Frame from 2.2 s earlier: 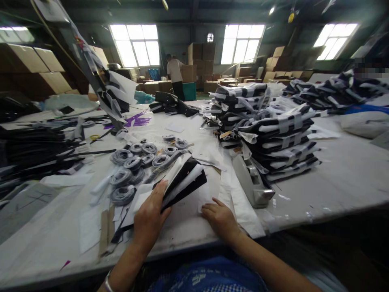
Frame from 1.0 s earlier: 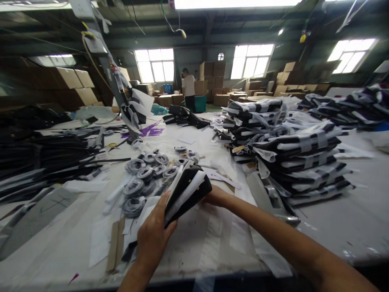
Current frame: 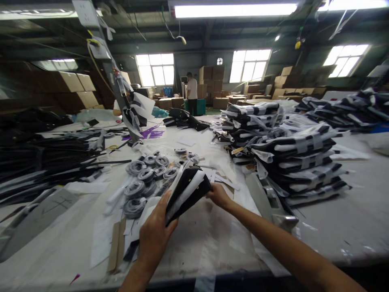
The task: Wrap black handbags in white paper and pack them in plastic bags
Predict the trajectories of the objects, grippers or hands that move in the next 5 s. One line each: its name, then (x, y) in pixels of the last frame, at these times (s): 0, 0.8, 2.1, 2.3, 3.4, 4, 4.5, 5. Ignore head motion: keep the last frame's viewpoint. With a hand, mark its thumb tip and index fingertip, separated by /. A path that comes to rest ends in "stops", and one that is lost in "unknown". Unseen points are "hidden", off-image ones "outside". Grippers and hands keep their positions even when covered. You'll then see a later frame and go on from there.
black handbag with white padding sheets: (179, 199) (179, 199) (194, 223) stops
thin white paper strip: (210, 242) (209, 240) (212, 194) (213, 192) (208, 237) (207, 239) (210, 243) (211, 256)
left hand: (170, 215)/(168, 190) (170, 216)/(170, 192) (197, 244)/(206, 231) (196, 244)/(206, 231) (196, 244)/(203, 234) (193, 245)/(205, 233) (195, 246)/(207, 232) (192, 244)/(206, 232)
right hand: (201, 193)/(201, 189) (198, 212)/(195, 197) (205, 187)/(208, 183) (205, 186)/(207, 183) (218, 239)/(205, 235) (224, 260)/(212, 260) (223, 277)/(215, 276) outside

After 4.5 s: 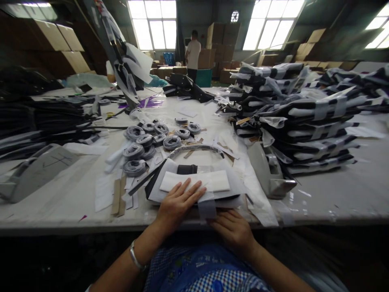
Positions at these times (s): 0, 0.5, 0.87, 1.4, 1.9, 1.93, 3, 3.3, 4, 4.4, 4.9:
thin white paper strip: (206, 198) (207, 208) (207, 205) (208, 188) (207, 190) (207, 190) (203, 191) (203, 188) (204, 184) stops
left hand: (192, 200)/(204, 189) (189, 198)/(204, 188) (191, 201)/(205, 191) (196, 203)/(206, 192) (197, 207)/(204, 193) (198, 208)/(205, 193) (196, 205)/(203, 198) (195, 204)/(203, 196) (199, 206)/(206, 193) stops
right hand: (216, 224)/(209, 223) (216, 255)/(210, 256) (218, 235)/(208, 231) (224, 207)/(212, 205) (222, 217)/(212, 218) (220, 220)/(212, 221) (214, 194)/(206, 197) (210, 186)/(206, 186) (208, 183)/(211, 185) (208, 180)/(208, 178) (285, 166)/(285, 168)

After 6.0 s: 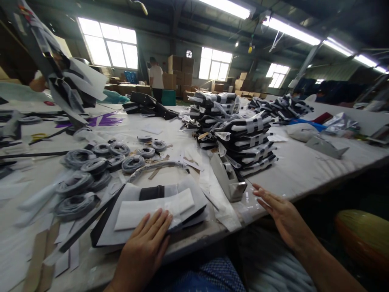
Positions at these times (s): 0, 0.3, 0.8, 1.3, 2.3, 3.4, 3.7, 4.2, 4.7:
piece of clear tape: (249, 187) (251, 193) (248, 198) (251, 198) (172, 209) (171, 202) (171, 202) hidden hidden
left hand: (166, 235)/(172, 216) (166, 235)/(173, 216) (167, 235)/(173, 217) (166, 235)/(173, 216) (164, 232)/(171, 216) (164, 231)/(175, 215) (163, 230)/(174, 213) (163, 233)/(172, 213) (116, 239)/(136, 218)
right hand: (260, 191)/(253, 192) (257, 202)/(251, 201) (250, 200)/(249, 205) (269, 205)/(259, 202) (171, 208)/(176, 201) (170, 202)/(163, 181) (166, 198)/(162, 190) (172, 219)/(163, 202) (177, 231)/(162, 220)

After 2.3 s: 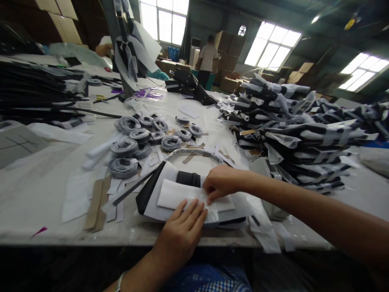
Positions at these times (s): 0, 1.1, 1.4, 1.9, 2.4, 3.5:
black handbag with white padding sheets: (190, 197) (190, 197) (190, 197) (190, 197) (193, 200) (190, 175)
thin white paper strip: (210, 208) (209, 205) (207, 201) (209, 198) (206, 198) (194, 174)
piece of clear tape: (207, 204) (206, 195) (204, 194) hidden hidden hidden
left hand: (200, 225)/(210, 212) (201, 224)/(213, 212) (200, 223)/(213, 211) (198, 225)/(212, 210) (156, 212)/(175, 200) (154, 201)/(159, 180)
right hand: (208, 202)/(213, 196) (206, 195)/(199, 169) (201, 188)/(195, 178) (209, 215)/(202, 194) (213, 230)/(202, 213) (229, 211)/(227, 198)

